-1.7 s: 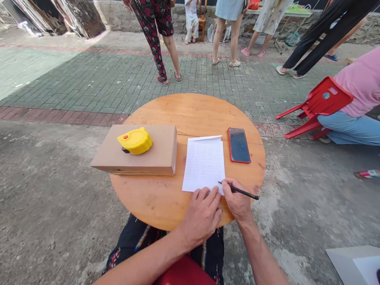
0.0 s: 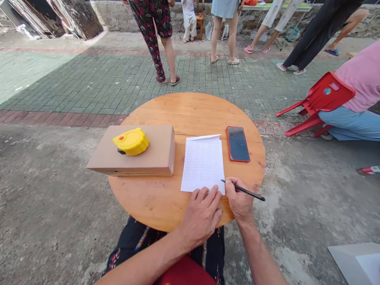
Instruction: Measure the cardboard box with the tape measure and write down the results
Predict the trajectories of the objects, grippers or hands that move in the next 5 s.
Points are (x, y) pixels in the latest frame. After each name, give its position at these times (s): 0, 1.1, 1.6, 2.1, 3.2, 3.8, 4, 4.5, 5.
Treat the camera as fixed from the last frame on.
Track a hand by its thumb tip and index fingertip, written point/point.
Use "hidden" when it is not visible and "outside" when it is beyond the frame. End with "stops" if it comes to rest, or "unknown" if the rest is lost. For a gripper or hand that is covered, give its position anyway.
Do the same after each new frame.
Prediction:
black pen: (243, 190) (245, 191) (235, 188) (219, 174) (214, 179) stops
yellow tape measure: (132, 142) (132, 142) (132, 142) (132, 142) (132, 142) (131, 141) (132, 141) (178, 158) (179, 166)
brown cardboard box: (134, 151) (134, 151) (134, 151) (134, 151) (134, 151) (130, 159) (125, 158) (123, 172) (134, 171)
left hand: (221, 211)/(222, 195) (221, 210)/(221, 194) (221, 211)/(222, 198) (184, 211)/(187, 197) (164, 218)/(167, 202) (98, 158)/(105, 148) (92, 159)/(104, 147) (87, 185)/(90, 165) (113, 187)/(108, 170)
right hand: (228, 180)/(225, 183) (229, 180)/(226, 184) (229, 177)/(227, 168) (221, 168)/(213, 164) (213, 185)/(213, 176) (123, 148)/(139, 124) (122, 149)/(138, 130) (187, 155)/(184, 150) (189, 163)/(185, 156)

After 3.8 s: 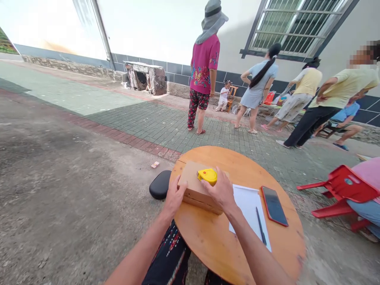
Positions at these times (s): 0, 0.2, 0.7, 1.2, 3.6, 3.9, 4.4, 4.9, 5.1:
yellow tape measure: (208, 177) (210, 177) (250, 200) (246, 206) (262, 197) (260, 199) (263, 204) (222, 257) (216, 252)
brown cardboard box: (201, 188) (201, 187) (203, 197) (204, 199) stops
left hand: (185, 181)/(183, 175) (186, 181)/(186, 174) (178, 198)/(177, 184) (186, 206)/(180, 192) (188, 175)/(180, 178) (188, 176)/(181, 179) (189, 171)/(181, 175) (216, 169)/(210, 170) (217, 173)/(210, 174)
right hand: (204, 180)/(214, 167) (206, 180)/(213, 171) (262, 199)/(254, 195) (258, 206)/(250, 200) (264, 203)/(264, 193) (262, 206)/(259, 195) (264, 212)/(264, 202) (214, 256)/(219, 230) (209, 251)/(218, 229)

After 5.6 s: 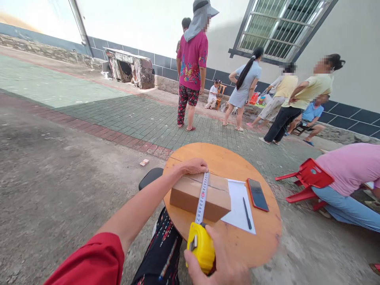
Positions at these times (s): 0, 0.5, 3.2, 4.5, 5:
yellow tape measure: (201, 246) (198, 248) (245, 262) (222, 228) (219, 230)
brown cardboard box: (199, 196) (199, 196) (204, 185) stops
left hand: (207, 171)/(203, 174) (207, 171)/(203, 174) (216, 172)/(214, 177) (199, 159)/(196, 157) unknown
right hand: (193, 248)/(205, 228) (193, 249)/(204, 230) (239, 273)/(229, 230) (221, 230)/(212, 210) (218, 231)/(211, 211)

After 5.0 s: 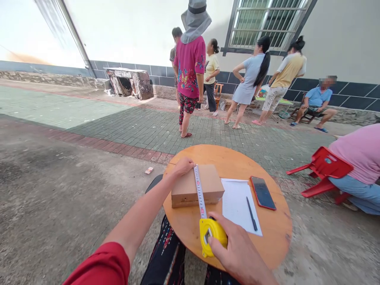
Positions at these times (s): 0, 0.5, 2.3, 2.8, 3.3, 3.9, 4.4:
black pen: (252, 214) (252, 214) (252, 214) (254, 215) (249, 237) outside outside
yellow tape measure: (212, 236) (208, 237) (192, 168) stops
brown cardboard box: (197, 186) (197, 186) (192, 182) (184, 177) stops
right hand: (213, 236)/(207, 216) (209, 238)/(204, 217) (215, 187)/(212, 182) (250, 202)/(245, 202) (253, 244)/(248, 244) outside outside/(255, 273)

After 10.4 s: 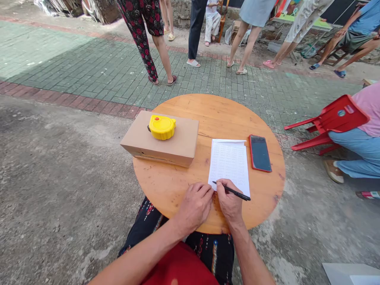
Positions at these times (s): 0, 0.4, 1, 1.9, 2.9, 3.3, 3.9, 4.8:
black pen: (232, 191) (232, 191) (234, 191) (233, 191) (236, 191) (235, 191) (235, 191) (247, 193)
right hand: (220, 182)/(216, 184) (220, 182)/(217, 185) (221, 183)/(218, 185) (221, 183)/(218, 186) (223, 183)/(220, 185) (222, 182)/(219, 185) (223, 183)/(219, 186) (233, 184)/(230, 184)

